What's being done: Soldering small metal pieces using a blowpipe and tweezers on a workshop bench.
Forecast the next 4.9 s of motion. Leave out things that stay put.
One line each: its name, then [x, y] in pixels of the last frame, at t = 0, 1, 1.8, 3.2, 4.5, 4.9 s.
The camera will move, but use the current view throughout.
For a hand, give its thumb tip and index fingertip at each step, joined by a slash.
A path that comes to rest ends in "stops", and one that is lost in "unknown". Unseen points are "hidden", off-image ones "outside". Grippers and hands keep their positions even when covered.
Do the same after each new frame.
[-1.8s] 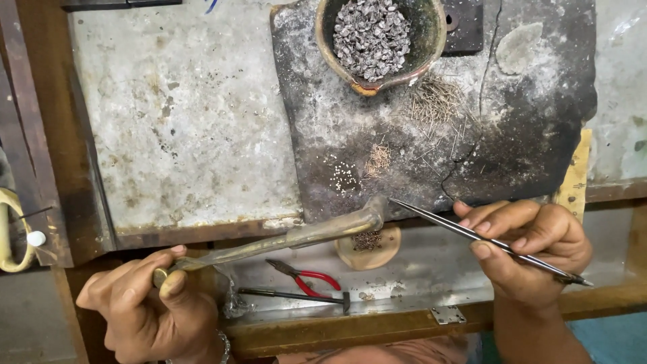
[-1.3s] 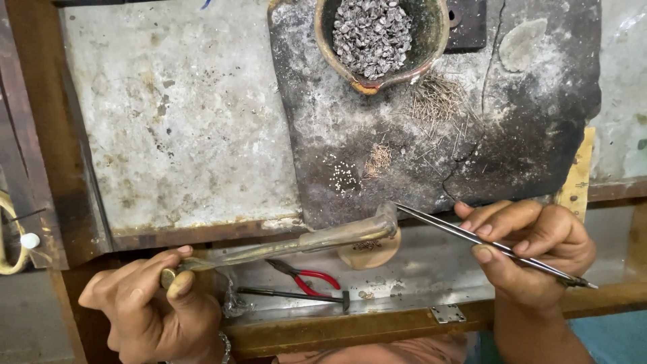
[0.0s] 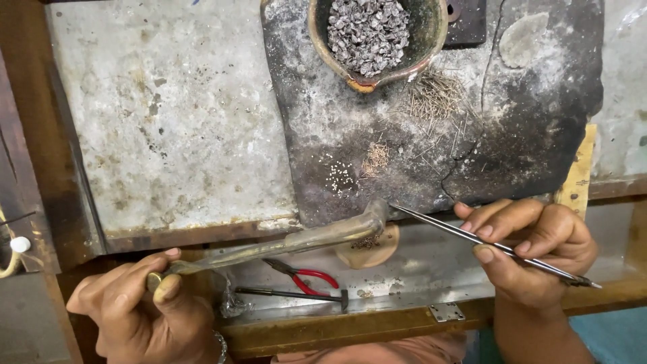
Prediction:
brass blowpipe torch: [271, 248] [263, 249] [244, 248] [252, 237] [259, 237] [264, 244]
long steel tweezers: [494, 247] [491, 253] [491, 253] [520, 265] [497, 240] [503, 243]
left hand: [166, 277]/[159, 266] [156, 276]/[154, 267] [133, 288]/[135, 271] [146, 281]/[142, 272] [156, 274]/[152, 267] [157, 278]/[156, 267]
right hand: [483, 251]/[525, 256] [481, 259]/[518, 264] [475, 261]/[512, 263] [501, 269]/[531, 286] [483, 248]/[521, 256] [491, 249]/[527, 254]

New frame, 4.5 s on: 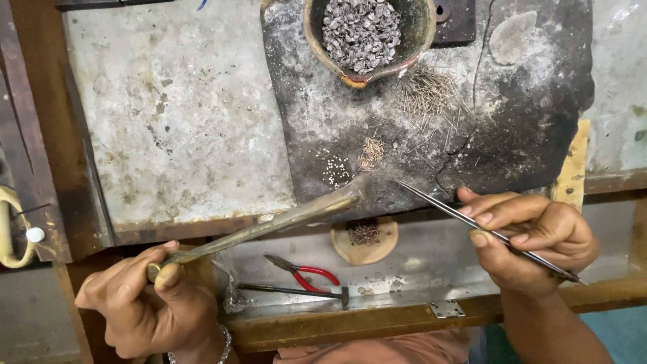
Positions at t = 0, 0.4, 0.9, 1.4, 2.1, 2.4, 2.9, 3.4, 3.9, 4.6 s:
brass blowpipe torch: [260, 231] [264, 238] [274, 244] [273, 243] [273, 240] [274, 241] [274, 242] [275, 241] [274, 242] [251, 232]
long steel tweezers: [491, 233] [497, 235] [487, 242] [486, 244] stops
left hand: [162, 263]/[158, 258] [163, 267]/[161, 258] [173, 267]/[168, 256] [170, 267]/[169, 255] [173, 266]/[171, 254] [174, 265]/[171, 253] [174, 265]/[170, 253] [175, 265]/[170, 253] [174, 266]/[170, 254] [149, 265]/[149, 257]

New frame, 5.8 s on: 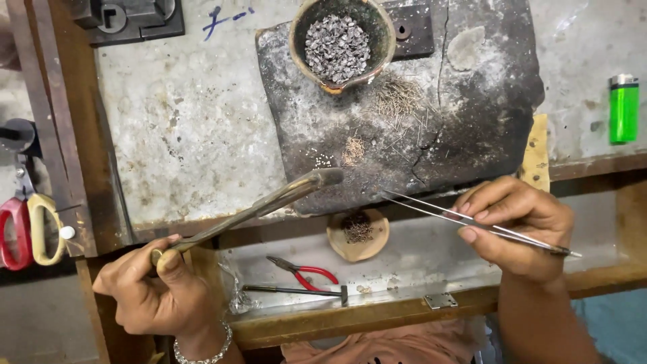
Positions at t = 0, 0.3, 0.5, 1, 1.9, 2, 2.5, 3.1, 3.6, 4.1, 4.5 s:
brass blowpipe torch: [248, 214] [247, 214] [245, 213] [250, 214] [266, 224] [264, 224] [268, 226] [267, 226] [269, 225] [266, 227] [264, 227]
long steel tweezers: [481, 225] [519, 210] [502, 201] [497, 215] [466, 208] stops
left hand: [166, 250]/[164, 243] [164, 249]/[159, 245] [161, 249]/[155, 247] [166, 246]/[163, 241] [179, 250]/[175, 243] [179, 249]/[175, 242] [179, 250]/[175, 245] [180, 249]/[175, 244] [181, 248]/[178, 242] [175, 253]/[174, 247] [173, 253]/[171, 248]
right hand: [461, 234]/[480, 221] [489, 214]/[522, 210] [472, 200]/[510, 203] [474, 215]/[508, 221] [455, 215]/[484, 216] stops

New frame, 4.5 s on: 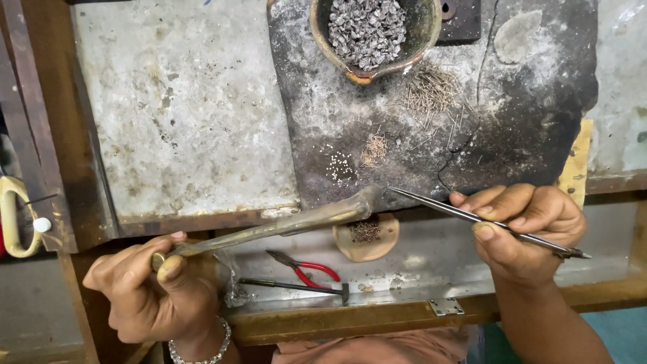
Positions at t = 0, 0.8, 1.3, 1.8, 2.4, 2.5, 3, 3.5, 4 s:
brass blowpipe torch: [269, 230] [275, 232] [277, 231] [276, 232] [263, 228] [256, 225] [252, 222] [251, 220] [248, 218]
left hand: [168, 259]/[166, 249] [175, 259]/[172, 248] [180, 255]/[174, 246] [179, 256]/[173, 245] [163, 254]/[163, 245] [159, 254]/[155, 244] [153, 254]/[149, 245] [154, 258]/[150, 246] [152, 264]/[149, 250]

